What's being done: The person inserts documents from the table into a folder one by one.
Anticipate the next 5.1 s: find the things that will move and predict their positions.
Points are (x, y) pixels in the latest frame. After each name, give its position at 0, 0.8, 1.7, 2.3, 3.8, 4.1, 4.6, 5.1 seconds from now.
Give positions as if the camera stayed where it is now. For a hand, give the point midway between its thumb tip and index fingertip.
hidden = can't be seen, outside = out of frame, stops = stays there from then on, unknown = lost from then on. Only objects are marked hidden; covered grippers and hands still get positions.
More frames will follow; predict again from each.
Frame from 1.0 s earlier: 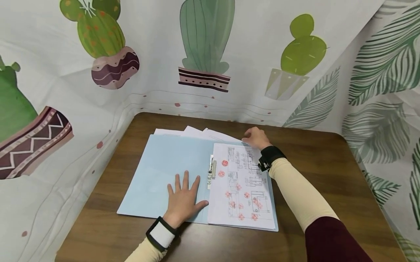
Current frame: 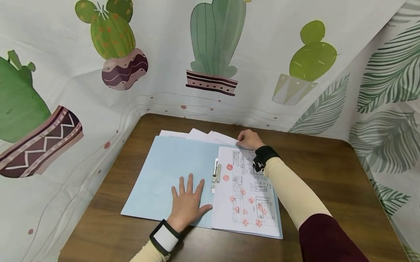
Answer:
stapled white text document: (224, 138) (227, 138) (229, 135) (231, 138) (271, 111) (293, 114) (310, 131) (308, 150)
right hand: (235, 143) (241, 144) (243, 132) (246, 144) (301, 90) (326, 89) (343, 105) (334, 121)

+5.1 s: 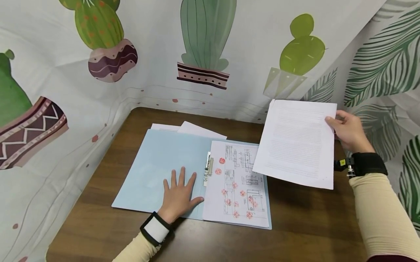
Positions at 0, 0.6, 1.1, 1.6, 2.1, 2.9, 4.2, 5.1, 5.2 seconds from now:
stapled white text document: (297, 143) (270, 165) (251, 175) (239, 179) (238, 179) (236, 180) (234, 180) stops
right hand: (322, 115) (289, 136) (267, 146) (256, 150) (255, 149) (252, 152) (251, 152) stops

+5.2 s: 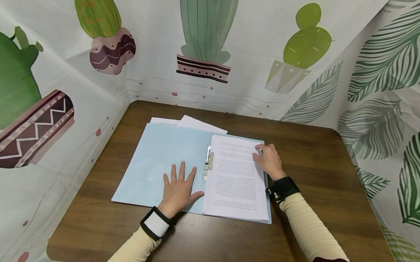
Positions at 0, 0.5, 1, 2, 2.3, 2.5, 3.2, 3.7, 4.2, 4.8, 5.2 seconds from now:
right hand: (252, 151) (252, 151) (255, 137) (220, 127) (217, 128) (217, 130) (218, 132) (217, 131) (218, 120) (218, 128) (218, 124)

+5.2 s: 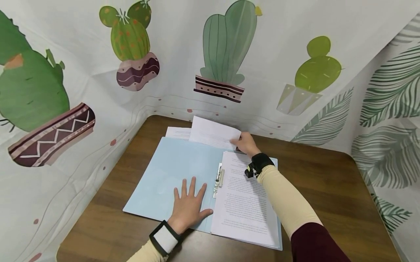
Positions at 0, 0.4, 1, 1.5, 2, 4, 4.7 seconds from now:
white printed text sheet: (214, 134) (219, 129) (259, 110) (286, 134) (299, 160) (258, 190) (248, 193)
right hand: (229, 139) (237, 119) (283, 97) (314, 112) (320, 135) (272, 164) (265, 166)

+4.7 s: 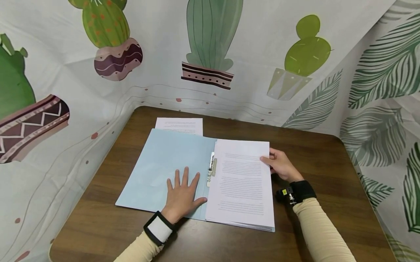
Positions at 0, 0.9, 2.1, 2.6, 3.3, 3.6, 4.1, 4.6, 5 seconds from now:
right hand: (256, 154) (255, 156) (260, 158) (261, 171) (266, 180) stops

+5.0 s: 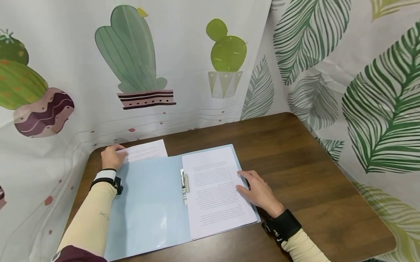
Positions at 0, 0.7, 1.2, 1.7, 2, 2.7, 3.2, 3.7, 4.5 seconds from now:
white text sheet with red marks: (144, 151) (141, 145) (133, 139) (136, 124) (145, 123) (174, 132) (196, 153) (204, 159) (221, 164)
left hand: (123, 151) (119, 137) (110, 118) (104, 102) (109, 102) (137, 113) (157, 124) (164, 128) (165, 156)
right hand: (235, 179) (234, 179) (234, 179) (234, 178) (234, 176) (229, 157) (229, 162) (234, 167) (243, 171)

